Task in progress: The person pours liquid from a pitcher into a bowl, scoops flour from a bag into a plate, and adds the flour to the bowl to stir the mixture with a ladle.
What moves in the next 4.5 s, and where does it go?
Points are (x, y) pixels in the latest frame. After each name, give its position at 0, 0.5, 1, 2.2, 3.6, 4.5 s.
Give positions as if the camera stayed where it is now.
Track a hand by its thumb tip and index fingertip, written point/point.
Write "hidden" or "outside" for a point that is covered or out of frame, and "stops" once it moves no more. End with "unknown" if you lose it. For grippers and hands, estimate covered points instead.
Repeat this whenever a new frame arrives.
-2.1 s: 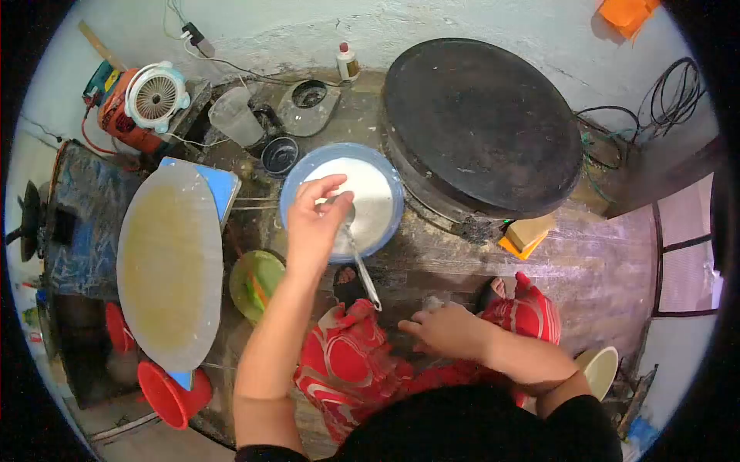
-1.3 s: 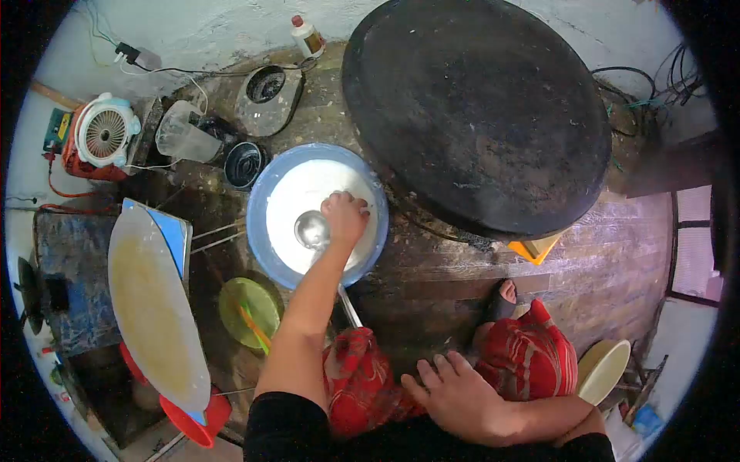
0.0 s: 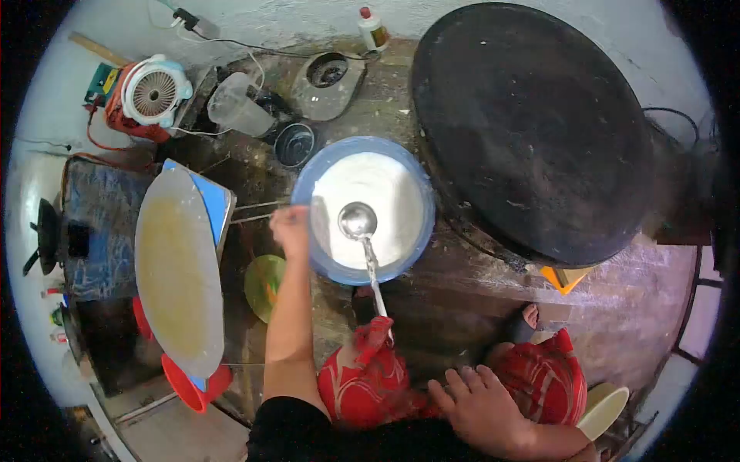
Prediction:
left hand: (304, 211)/(303, 212) (266, 231)/(271, 232) (282, 242)/(280, 233) (289, 387)/(292, 395) (290, 390)/(292, 387) (296, 389)/(297, 387)
right hand: (451, 410)/(437, 384) (443, 403)/(429, 380) (437, 402)/(425, 378) (443, 423)/(431, 402) (448, 412)/(439, 388) (454, 419)/(442, 389)

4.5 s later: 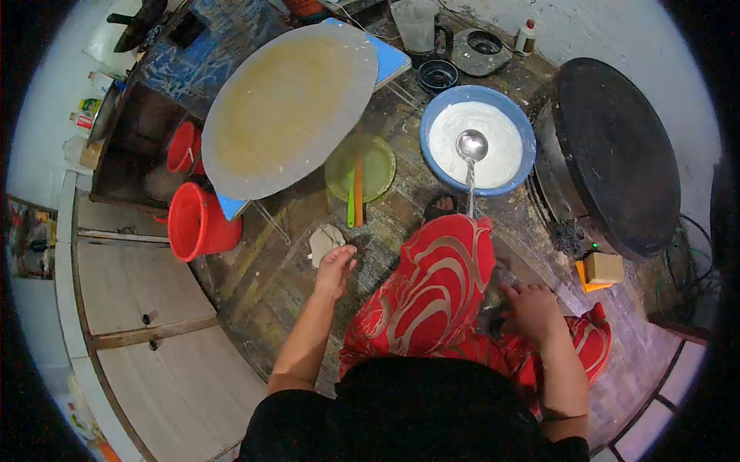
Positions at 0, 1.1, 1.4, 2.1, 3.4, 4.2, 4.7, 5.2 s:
metal ladle: (471, 174) (471, 174) (471, 174) (471, 174) (471, 174) (475, 212) stops
left hand: (352, 250)/(353, 249) (337, 329)/(338, 329) (351, 332)/(354, 334) (322, 243)/(322, 245) (540, 255)/(540, 242) (511, 306)/(517, 285) (448, 317)/(451, 306) (475, 332)/(480, 323)
right hand: (508, 326)/(510, 288) (508, 325)/(509, 293) (505, 317)/(505, 292) (506, 307)/(508, 285) (483, 205)/(479, 204) (484, 240)/(474, 244) (482, 245)/(473, 249) (480, 247)/(471, 250)

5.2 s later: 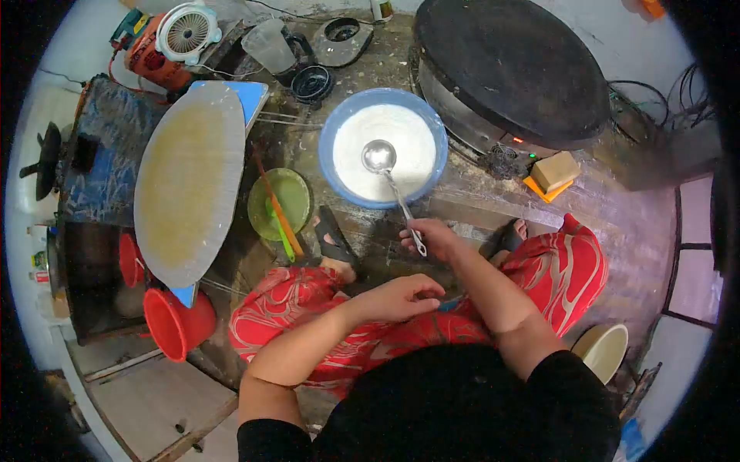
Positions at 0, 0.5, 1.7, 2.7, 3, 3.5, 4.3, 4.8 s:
metal ladle: (397, 192) (399, 191) (388, 185) (388, 176) (384, 186) (385, 183) (384, 185) (388, 190)
left hand: (437, 306)/(441, 294) (417, 308)/(424, 300) (497, 224)/(492, 209) (507, 238)/(503, 216) (510, 238)/(503, 219) (516, 244)/(508, 227) (514, 248)/(506, 233) (517, 254)/(510, 241)
right hand: (412, 221)/(407, 228) (409, 221)/(404, 228) (427, 204)/(425, 200) (425, 203)/(422, 188) (428, 209)/(424, 191) (424, 209)/(422, 195) (431, 211)/(427, 194) (431, 212)/(430, 198)

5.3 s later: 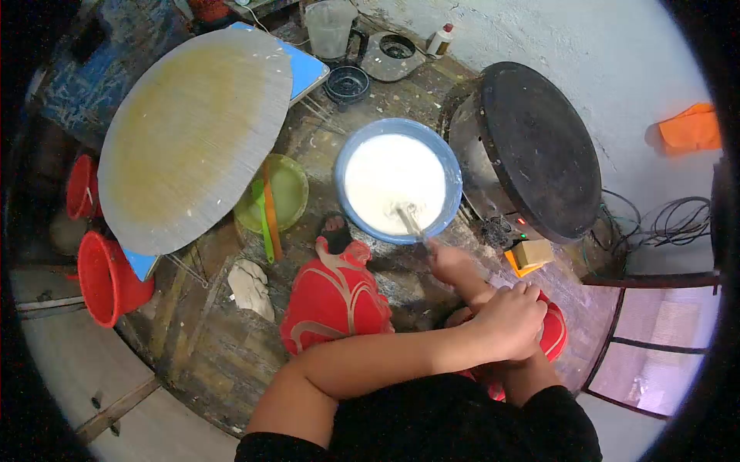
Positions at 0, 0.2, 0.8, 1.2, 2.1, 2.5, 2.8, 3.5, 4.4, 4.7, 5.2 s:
metal ladle: (413, 225) (420, 215) (421, 226) (435, 212) (412, 226) (422, 207) (410, 215) (409, 218) (385, 175) (384, 199) (402, 219)
left hand: (538, 325)/(532, 314) (538, 323)/(532, 313) (534, 328)/(528, 317) (536, 328)/(531, 313) (534, 329)/(529, 316) (530, 329)/(528, 315) (532, 322)/(527, 310) (530, 324)/(529, 307) (541, 293)/(537, 275) (542, 305)/(538, 285) (539, 312)/(534, 293)
right hand: (433, 259)/(433, 243) (443, 257)/(442, 241) (448, 263)/(446, 245) (453, 250)/(453, 237) (431, 256)/(433, 261) (447, 251)/(449, 260) (426, 252)/(430, 249) (440, 258)/(438, 239) (401, 203)/(399, 186) (413, 232)/(407, 214) (431, 254)/(423, 237)

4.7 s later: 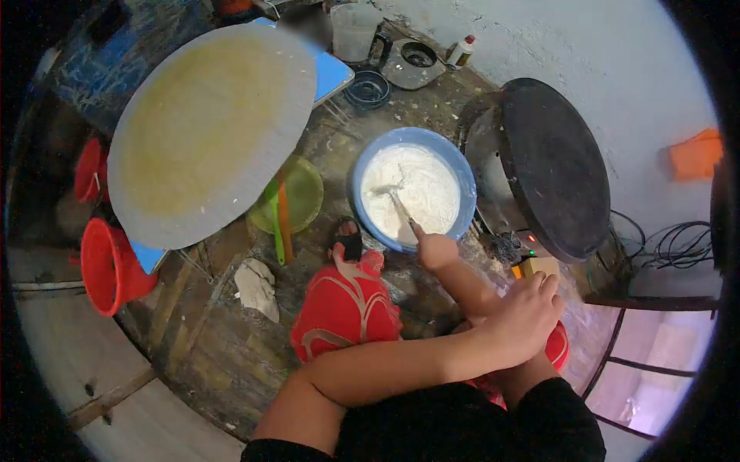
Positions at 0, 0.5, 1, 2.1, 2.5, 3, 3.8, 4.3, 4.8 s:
metal ladle: (400, 208) (417, 229) (418, 206) (436, 227) (437, 236) (446, 218) (435, 222) (420, 215) (410, 184)
left hand: (551, 323)/(549, 304) (549, 330)/(545, 311) (543, 317)/(542, 302) (541, 322)/(538, 308) (539, 320)/(536, 307) (537, 325)/(537, 310) (534, 329)/(534, 313) (535, 328)/(535, 311) (547, 310)/(546, 294)
right hand: (426, 243)/(421, 225) (443, 266)/(436, 249) (436, 239)/(434, 220) (458, 264)/(454, 267) (450, 265)/(453, 263) (460, 265)/(458, 257) (451, 264)/(450, 256) (445, 258)/(445, 260) (423, 214)/(425, 200)

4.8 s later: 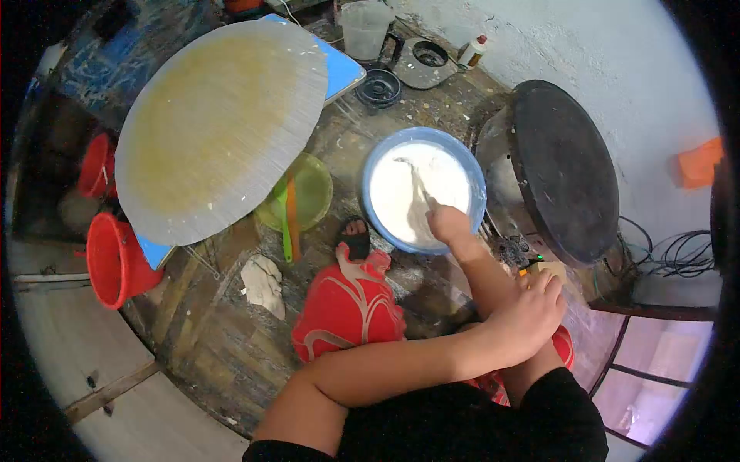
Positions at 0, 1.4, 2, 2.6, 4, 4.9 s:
metal ladle: (420, 185) (414, 195) (426, 237) (415, 190) (426, 210) (414, 195)
left hand: (554, 317)/(553, 301) (550, 321)/(549, 304) (546, 333)/(546, 317) (548, 319)/(547, 303) (545, 324)/(543, 309) (544, 320)/(544, 303)
right hand: (432, 215)/(435, 201) (427, 230)/(429, 212) (453, 268)/(449, 256) (428, 222)/(428, 208) (443, 239)/(442, 228) (435, 221)/(433, 211)

